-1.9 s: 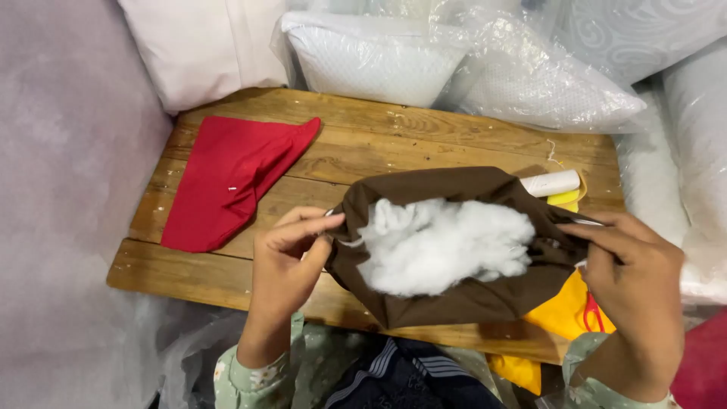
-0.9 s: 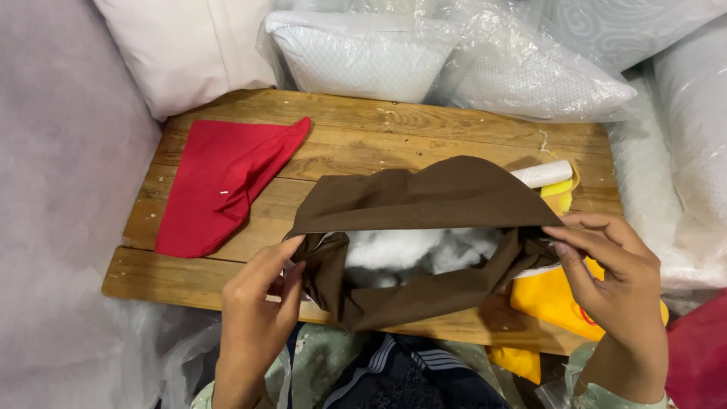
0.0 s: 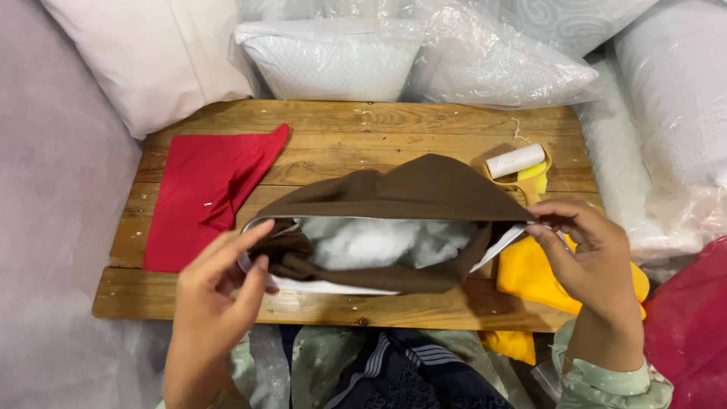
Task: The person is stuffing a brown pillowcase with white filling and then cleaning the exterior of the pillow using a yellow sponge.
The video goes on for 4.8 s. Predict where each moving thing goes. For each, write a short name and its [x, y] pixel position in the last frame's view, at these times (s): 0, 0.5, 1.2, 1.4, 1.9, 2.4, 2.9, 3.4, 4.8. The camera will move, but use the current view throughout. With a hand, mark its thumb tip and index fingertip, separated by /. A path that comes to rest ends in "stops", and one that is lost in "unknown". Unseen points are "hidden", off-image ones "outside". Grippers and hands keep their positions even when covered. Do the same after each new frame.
brown stuffed pillowcase: [392, 222] [416, 132] [381, 216] [375, 224] [376, 224] [377, 215] [377, 212] [381, 209] [408, 221]
left hand: [265, 258]/[274, 224] [159, 166]/[191, 146] [419, 332]/[405, 307] [445, 327]/[446, 309] [443, 326]/[453, 325] [445, 296]/[434, 285] [439, 296]/[435, 291] [417, 304]/[416, 302] [369, 326]/[371, 332]
right hand: [532, 228]/[532, 209] outside/[725, 96] [457, 298]/[452, 297] [444, 330]/[439, 330] [458, 330]/[447, 317] [449, 301]/[447, 286] [453, 301]/[453, 288] [491, 281]/[492, 280] [457, 283]/[457, 298]

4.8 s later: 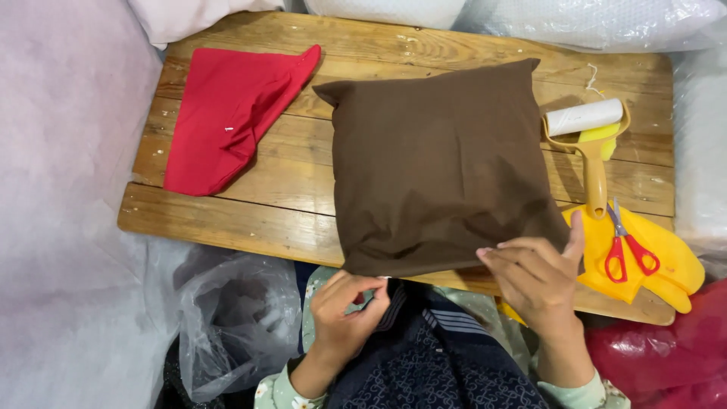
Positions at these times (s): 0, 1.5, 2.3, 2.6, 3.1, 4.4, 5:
brown stuffed pillowcase: [441, 173] [438, 190] [462, 124] [473, 186] [443, 124] [434, 143] [424, 132]
left hand: [382, 279]/[383, 286] [354, 108]/[317, 126] [324, 70]/[331, 61] [320, 93]/[328, 83] [417, 112]/[380, 45] [373, 59]/[359, 78] [297, 202]/[336, 196]
right hand: [485, 249]/[481, 264] [505, 81]/[523, 72] [600, 96]/[634, 45] [634, 167]/[673, 160] [499, 109]/[535, 45] [495, 52]/[481, 66] [545, 190]/[520, 198]

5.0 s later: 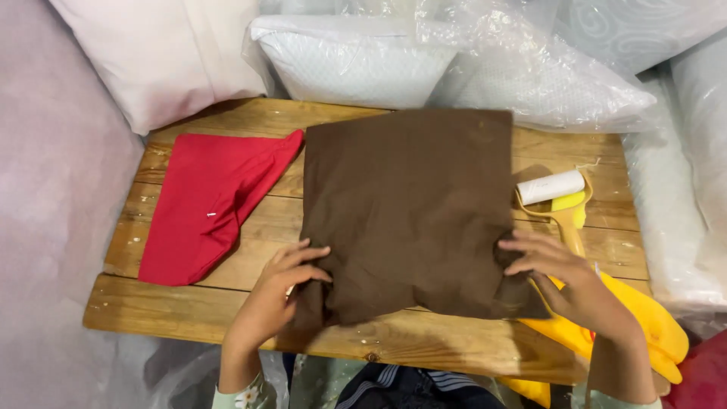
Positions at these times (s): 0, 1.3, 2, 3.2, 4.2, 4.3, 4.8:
brown stuffed pillowcase: [411, 216] [405, 240] [401, 240] [402, 239] [406, 247] stops
lint roller with tan handle: [561, 212] [561, 212] [561, 212] [496, 195] [550, 172] [551, 171] [468, 212]
left hand: [288, 290]/[327, 283] [409, 304]/[395, 258] [406, 304]/[398, 258] [456, 333]/[465, 288] [439, 339]/[456, 320] [438, 349]/[458, 321] [478, 356]/[479, 309]
right hand: [533, 268]/[510, 277] [611, 243]/[607, 232] [573, 200]/[588, 178] [511, 230]/[503, 199] [544, 205]/[557, 175] [553, 199]/[561, 175] [476, 243]/[474, 213]

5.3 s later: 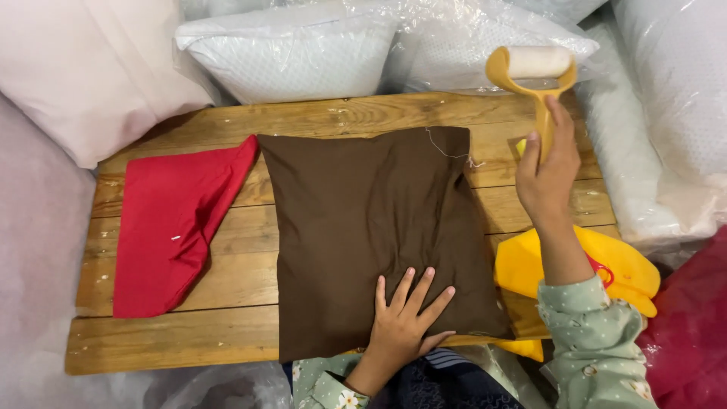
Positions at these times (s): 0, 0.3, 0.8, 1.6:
lint roller with tan handle: [541, 93] [510, 132] [503, 137] [503, 137]
loose white thread: [454, 153] [454, 153] [456, 151] [573, 142]
right hand: [537, 134]/[551, 100] [515, 162]/[519, 135] [472, 170]/[479, 160] [599, 145]/[585, 136]

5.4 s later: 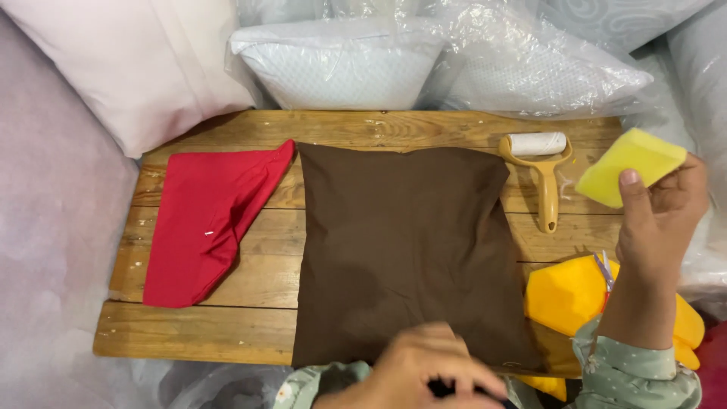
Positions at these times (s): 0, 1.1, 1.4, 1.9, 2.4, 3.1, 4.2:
yellow sponge: [630, 167] [422, 176] [422, 178] [440, 184] [442, 191] [512, 96] [448, 126]
left hand: [494, 373]/[493, 353] [401, 182]/[395, 165] [402, 184]/[396, 167] [426, 196]/[415, 174] [450, 237]/[400, 174] [456, 220]/[397, 177] [316, 178]/[317, 176]
right hand: [631, 169]/[659, 150] [471, 184]/[462, 156] [517, 160]/[521, 169] [452, 200]/[448, 152] [451, 199]/[447, 166] [506, 104]/[524, 70] [450, 132]/[458, 106]

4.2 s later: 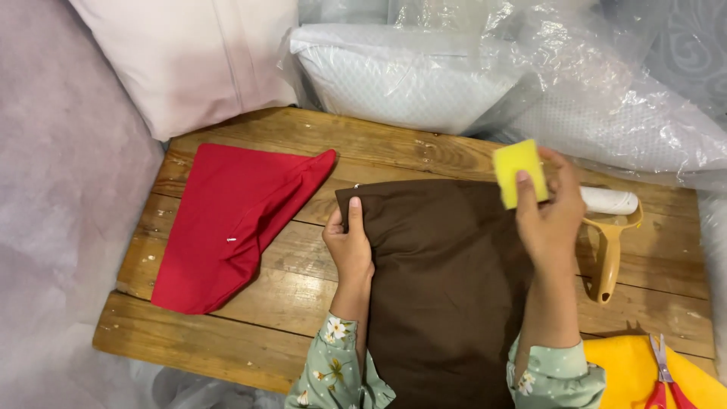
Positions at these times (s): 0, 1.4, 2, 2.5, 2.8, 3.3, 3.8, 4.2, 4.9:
yellow sponge: [520, 173] [437, 227] [437, 237] [413, 292] [543, 165] [515, 169] [514, 181] [569, 220] [516, 311]
left hand: [357, 198]/[357, 195] [330, 228]/[338, 217] [304, 199]/[306, 188] [382, 218]/[359, 200] [372, 209]/[364, 196] [373, 206]/[368, 198] [366, 206]/[364, 199] [360, 206]/[353, 196] [402, 261]/[367, 213]
right hand: [521, 180]/[536, 152] [440, 233]/[437, 187] [448, 240]/[437, 205] [418, 280]/[408, 251] [533, 169]/[547, 163] [509, 172]/[522, 166] [508, 193]/[520, 179] [566, 227]/[579, 222] [536, 310]/[540, 292]

